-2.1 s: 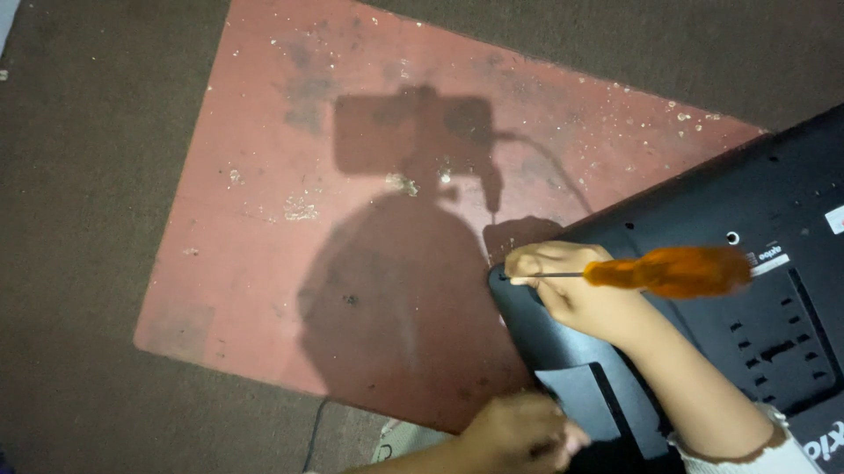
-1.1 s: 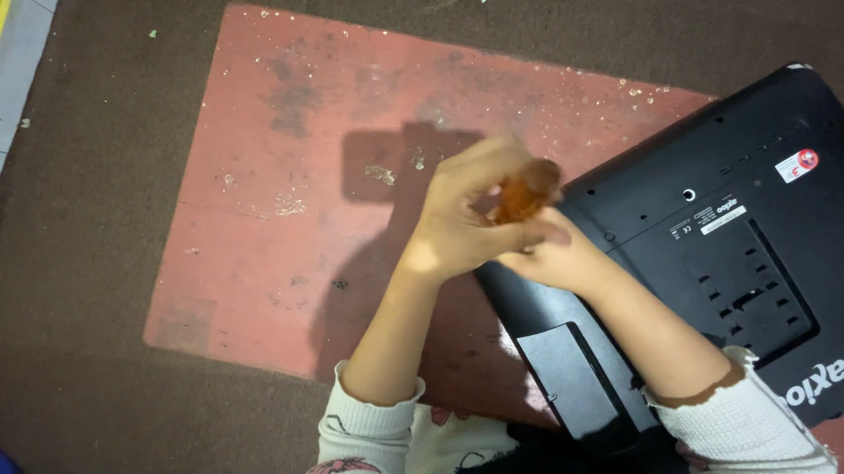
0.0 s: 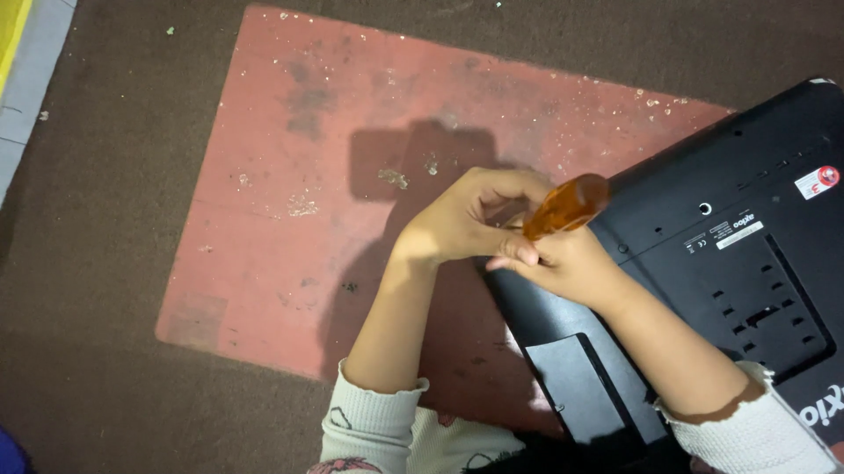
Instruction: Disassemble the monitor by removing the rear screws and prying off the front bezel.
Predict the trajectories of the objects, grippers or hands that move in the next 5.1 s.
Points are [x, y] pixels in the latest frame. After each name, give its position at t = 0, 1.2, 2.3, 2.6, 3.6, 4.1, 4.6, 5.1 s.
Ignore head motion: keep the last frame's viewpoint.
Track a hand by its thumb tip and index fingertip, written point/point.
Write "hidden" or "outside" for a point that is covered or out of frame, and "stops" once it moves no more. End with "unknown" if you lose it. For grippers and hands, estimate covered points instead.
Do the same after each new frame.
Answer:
orange-handled screwdriver: [557, 213] [569, 192] [589, 183] [584, 185] [607, 195] [607, 209] [582, 196] [563, 183]
left hand: [556, 270]/[575, 218] [530, 238]/[535, 229] [549, 246]/[562, 227] [538, 237]/[543, 230] [541, 249]/[558, 220] [551, 274]/[569, 234] [545, 267]/[534, 235] [549, 260]/[545, 223]
right hand: [485, 262]/[502, 261] [480, 252]/[494, 264] [486, 254]/[501, 261] [486, 252]/[496, 263] [494, 252]/[494, 259] [497, 250]/[503, 271] [484, 259]/[512, 265] [498, 259]/[521, 265]

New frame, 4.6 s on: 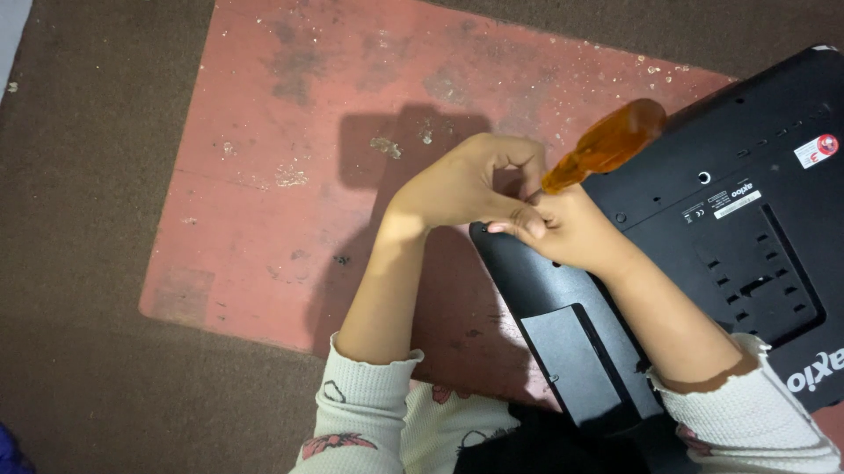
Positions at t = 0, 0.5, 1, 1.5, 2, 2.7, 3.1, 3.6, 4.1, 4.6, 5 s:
orange-handled screwdriver: [587, 157] [567, 144] [586, 163] [610, 151] [598, 145] [712, 70] [602, 149] [635, 117] [631, 112] [618, 139] [707, 75]
small screw: hidden hidden hidden hidden hidden [483, 231] [483, 231] [483, 231] [483, 231] [483, 231] [526, 190]
left hand: [547, 231]/[536, 199] [551, 225]/[547, 186] [552, 209]/[551, 190] [545, 194]/[554, 193] [550, 202]/[546, 186] [527, 149]/[546, 127] [525, 140]/[542, 119] [527, 141]/[543, 120] [524, 139]/[542, 121] [523, 138]/[541, 119] [521, 132]/[539, 116]
right hand: [483, 225]/[512, 231] [497, 227]/[520, 233] [485, 225]/[505, 230] [483, 218]/[501, 237] [488, 222]/[482, 227] [537, 173]/[528, 178] [484, 217]/[494, 234] [498, 214]/[496, 220] [494, 212]/[497, 223] [487, 215]/[499, 230] [523, 180]/[522, 180]

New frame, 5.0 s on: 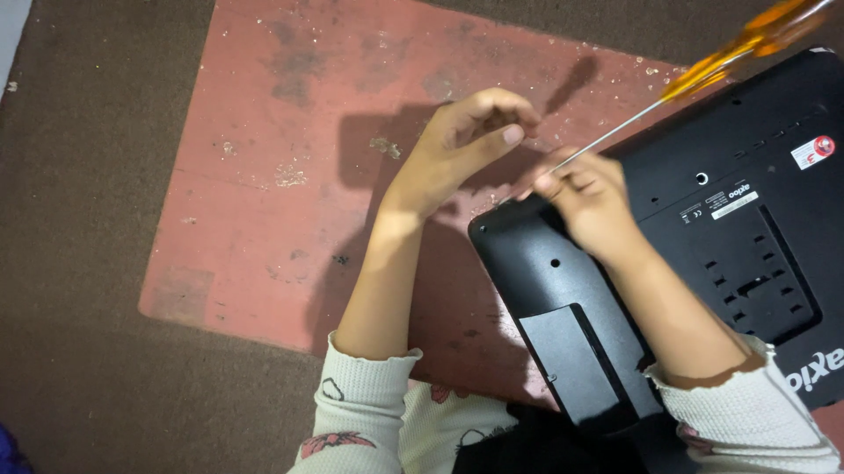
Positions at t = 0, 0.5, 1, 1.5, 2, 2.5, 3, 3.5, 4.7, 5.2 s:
orange-handled screwdriver: [705, 72] [685, 95] [695, 89] [677, 95] [641, 124] [646, 122] [648, 121] [651, 118] outside outside
black Axioo monitor: [719, 265] [719, 265] [719, 265] [719, 265] [719, 265] [719, 265] [719, 265] [719, 265] [706, 278] [680, 307]
small screw: [524, 188] [569, 145] [439, 212] [312, 278] [330, 265] [329, 269] hidden hidden hidden hidden
left hand: [520, 130]/[538, 113] [545, 179]/[547, 142] [533, 153]/[532, 151] [310, 280]/[309, 281] [323, 269]/[325, 261] [323, 270]/[327, 265] [316, 276]/[320, 253] [317, 273]/[318, 249] [598, 225]/[593, 174] [559, 386]/[536, 322]
right hand: [522, 178]/[521, 177] [604, 128]/[594, 123] [596, 129]/[594, 123] [591, 140]/[587, 130] [583, 157]/[583, 148] [582, 160]/[582, 149] [584, 159]/[581, 150] [581, 160]/[579, 149] outside [737, 141]/[728, 147]

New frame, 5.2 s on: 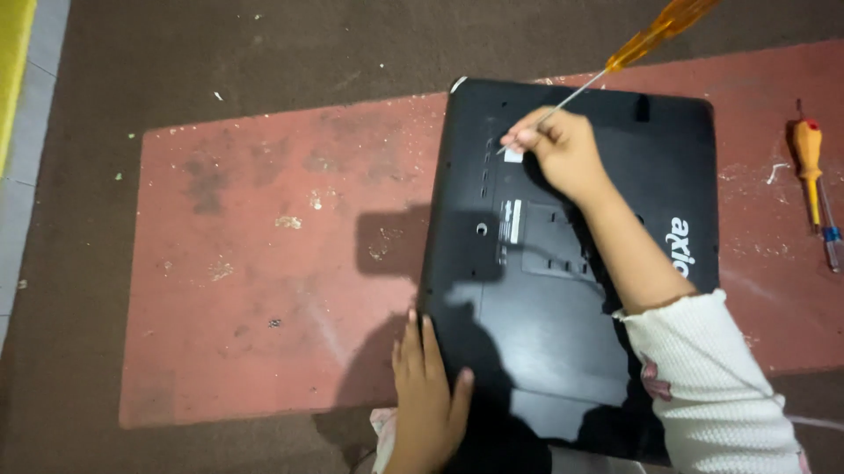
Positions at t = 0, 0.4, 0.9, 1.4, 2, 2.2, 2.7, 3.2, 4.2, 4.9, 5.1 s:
orange-handled screwdriver: [630, 51] [596, 143] [557, 146] [532, 187] [502, 180] [505, 178] [524, 205] [525, 215] [522, 193] [534, 176] [518, 191]
left hand: [466, 370]/[429, 322] [435, 245]/[436, 205] [518, 142]/[542, 93] [508, 180]/[522, 166] [508, 176]/[458, 162] [506, 218]/[524, 138] [523, 194]/[493, 180] [516, 223]/[539, 172] [507, 198]/[509, 203] [506, 189]/[508, 184] [520, 208]/[487, 186]
right hand: [519, 131]/[515, 137] [515, 218]/[488, 225] [512, 218]/[508, 228] [510, 237]/[494, 243] [500, 227]/[516, 243] [480, 236]/[474, 231] [501, 237]/[500, 246] [478, 236]/[478, 239] [487, 215]/[478, 227] [499, 213]/[499, 234] [498, 221]/[485, 231]

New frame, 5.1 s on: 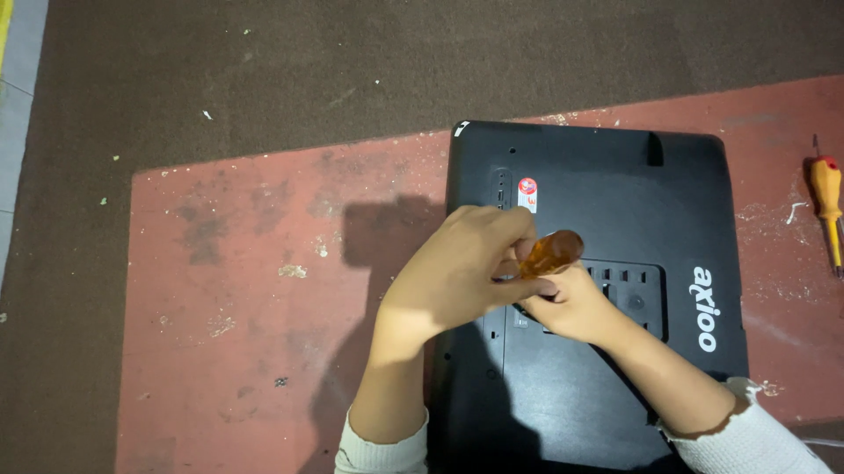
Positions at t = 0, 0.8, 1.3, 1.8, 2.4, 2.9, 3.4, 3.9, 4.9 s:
orange-handled screwdriver: [545, 257] [543, 268] [641, 208] [549, 262] [558, 248] [542, 242] [549, 281] [564, 252] [653, 173]
left hand: [555, 289]/[517, 263] [552, 306]/[523, 270] [551, 322]/[541, 220] [556, 290]/[578, 228] [548, 272]/[565, 250] [545, 266]/[546, 258] [531, 296]/[534, 285] [583, 327]/[539, 239] [361, 231]/[398, 237]
right hand: [518, 278]/[505, 288] [511, 294]/[503, 297] [534, 263]/[529, 271] [526, 282]/[500, 285] [533, 279]/[527, 295] [523, 280]/[528, 294] [520, 303]/[515, 305] [501, 283]/[498, 288] [549, 248]/[550, 239]

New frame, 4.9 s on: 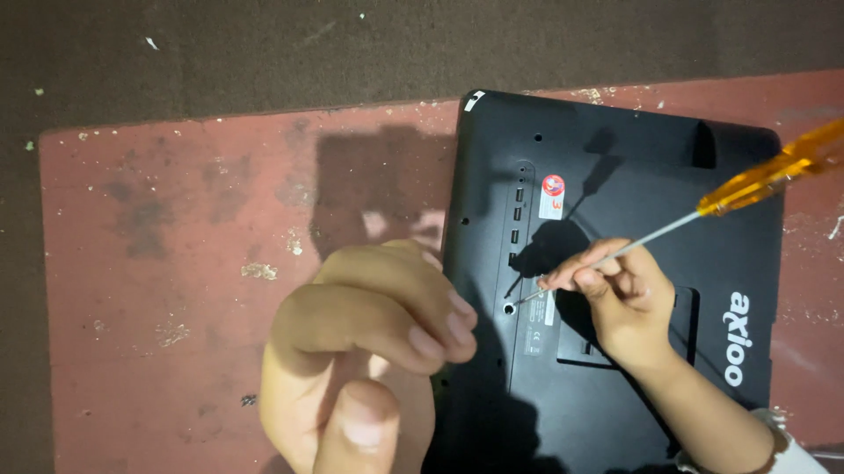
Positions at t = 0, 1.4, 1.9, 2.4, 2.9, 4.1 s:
orange-handled screwdriver: [732, 195] [633, 244] [718, 318] [767, 337] [762, 337] hidden
black Axioo monitor: [607, 309] [607, 309] [607, 309] [607, 309] [607, 309] [518, 322]
small screw: [541, 282] [254, 447] [342, 357] hidden hidden hidden
left hand: [369, 403]/[423, 360] [241, 466]/[254, 446] [333, 364]/[334, 354] [389, 342]/[394, 314] [395, 353]/[395, 321] outside/[352, 454]
right hand: [579, 271]/[581, 260] [582, 285]/[585, 257] [739, 316]/[744, 303] [808, 361]/[793, 331] [797, 337]/[780, 328] [656, 249]/[657, 238]

